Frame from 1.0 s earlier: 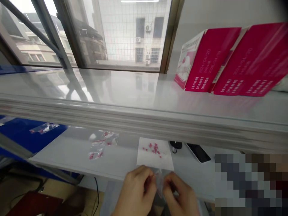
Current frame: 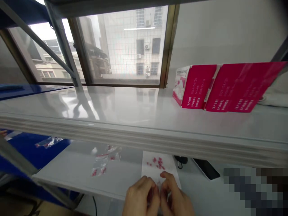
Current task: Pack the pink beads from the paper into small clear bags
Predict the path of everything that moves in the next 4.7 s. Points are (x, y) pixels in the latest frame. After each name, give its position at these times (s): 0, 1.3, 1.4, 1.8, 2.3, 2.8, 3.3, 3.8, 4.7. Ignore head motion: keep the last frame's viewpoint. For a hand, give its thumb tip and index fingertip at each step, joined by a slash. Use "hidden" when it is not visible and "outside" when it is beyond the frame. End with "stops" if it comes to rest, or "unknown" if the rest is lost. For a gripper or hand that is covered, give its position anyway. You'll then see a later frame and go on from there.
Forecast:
small clear zip bag: (159, 188) outside outside outside outside outside outside outside outside
left hand: (153, 191)/(156, 200) (140, 209)/outside (144, 215)/(151, 209) (145, 210)/(146, 203) (138, 199)/(138, 195) (143, 212)/(143, 206) (145, 211)/(142, 197) outside/(144, 189) (131, 194)/(132, 195)
right hand: (159, 191)/(158, 179) outside/(169, 214) outside/(171, 215) outside/(160, 214) outside outside outside outside/(156, 212) (169, 215)/(165, 210)

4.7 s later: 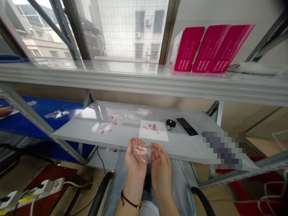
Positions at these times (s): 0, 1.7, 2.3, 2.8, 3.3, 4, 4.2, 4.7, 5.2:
small clear zip bag: (142, 151) (143, 139) (154, 132) (153, 132) (141, 110) (136, 114) stops
small clear zip bag: (116, 118) (116, 118) (116, 118) (116, 118) (116, 118) (116, 118) (116, 115) (117, 113) (148, 147)
left hand: (131, 141)/(133, 140) (142, 130)/(141, 129) (153, 126)/(152, 125) (152, 126)/(151, 124) (135, 103)/(136, 104) (120, 112)/(117, 113) (115, 116)/(113, 115) (116, 110)/(117, 110) (148, 142)/(150, 146)
right hand: (158, 148)/(155, 147) (167, 122)/(166, 120) (161, 114)/(157, 118) (160, 115)/(158, 115) (170, 123)/(166, 122) (170, 130)/(168, 131) (171, 130)/(170, 130) (175, 134)/(172, 132) (153, 145)/(151, 151)

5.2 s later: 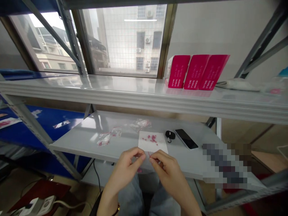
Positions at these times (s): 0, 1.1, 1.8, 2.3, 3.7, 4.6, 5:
small clear zip bag: (145, 162) (151, 164) (153, 172) (152, 171) (157, 165) (141, 162) (146, 164)
left hand: (146, 156)/(147, 160) (151, 165)/(157, 159) (151, 173)/(155, 182) (150, 168)/(151, 178) (154, 170)/(162, 165) (139, 153)/(142, 154) (150, 154)/(149, 153)
right hand: (150, 159)/(148, 165) (151, 161)/(150, 165) (154, 172)/(155, 177) (153, 170)/(155, 176) (161, 160)/(162, 161) (156, 156)/(152, 153) (154, 157)/(149, 156)

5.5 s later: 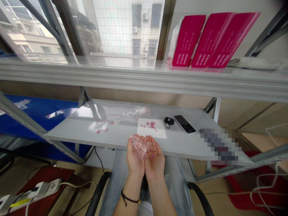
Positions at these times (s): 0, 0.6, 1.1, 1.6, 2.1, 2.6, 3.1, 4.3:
small clear zip bag: (140, 146) (140, 139) (148, 126) (147, 126) (137, 115) (136, 110) (136, 112) (136, 112)
small clear zip bag: (114, 119) (114, 119) (114, 119) (114, 119) (114, 119) (114, 119) (113, 119) (147, 132)
left hand: (131, 137)/(138, 137) (134, 131)/(140, 129) (143, 121)/(149, 120) (142, 122)/(148, 121) (134, 111)/(136, 113) (133, 106)/(133, 107) (116, 120)/(115, 115) (148, 137)/(152, 132)
right hand: (155, 143)/(153, 138) (169, 123)/(168, 120) (161, 115)/(159, 115) (157, 114)/(155, 117) (163, 114)/(159, 113) (162, 114)/(158, 113) (159, 115)/(156, 115) (155, 135)/(153, 140)

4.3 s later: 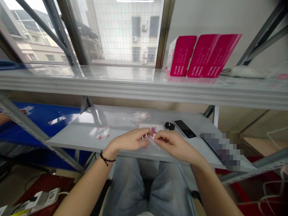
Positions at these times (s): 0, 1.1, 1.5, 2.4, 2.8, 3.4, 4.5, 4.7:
small clear zip bag: (149, 138) (147, 164) (148, 162) (152, 162) (149, 162) (151, 159) (147, 138) (154, 135)
left hand: (149, 142)/(154, 138) (146, 162)/(149, 168) (144, 160)/(146, 167) (147, 160)/(153, 152) (144, 149)/(146, 150) (157, 153)/(155, 152) (141, 131)/(145, 132) (149, 128)/(153, 129)
right hand: (156, 140)/(155, 146) (150, 162)/(151, 170) (151, 160)/(152, 164) (155, 157)/(155, 157) (158, 159)/(158, 154) (161, 156)/(157, 154) (167, 118)/(166, 120) (161, 116)/(162, 120)

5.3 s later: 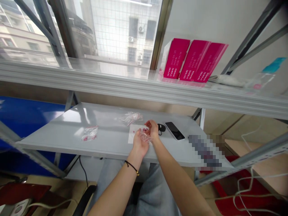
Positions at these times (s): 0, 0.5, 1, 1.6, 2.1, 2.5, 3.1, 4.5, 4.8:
small clear zip bag: (144, 135) (127, 121) (119, 123) stops
small clear zip bag: (90, 133) (90, 133) (90, 133) (90, 133) (95, 133) (95, 132) (127, 170) (139, 165) (137, 163)
left hand: (142, 129)/(144, 129) (121, 118)/(123, 117) (101, 121)/(100, 115) (92, 130)/(90, 128) (95, 130)/(93, 131) (96, 127)/(96, 127) (137, 158)/(138, 161) (140, 164)/(142, 162) (139, 164)/(140, 170)
right hand: (150, 118)/(147, 121) (165, 128)/(162, 127) (194, 165)/(188, 160) (175, 161)/(171, 158) (175, 164)/(172, 159) (171, 162)/(168, 159) (143, 156)/(140, 164) (139, 163)/(138, 167) (136, 167)/(138, 173)

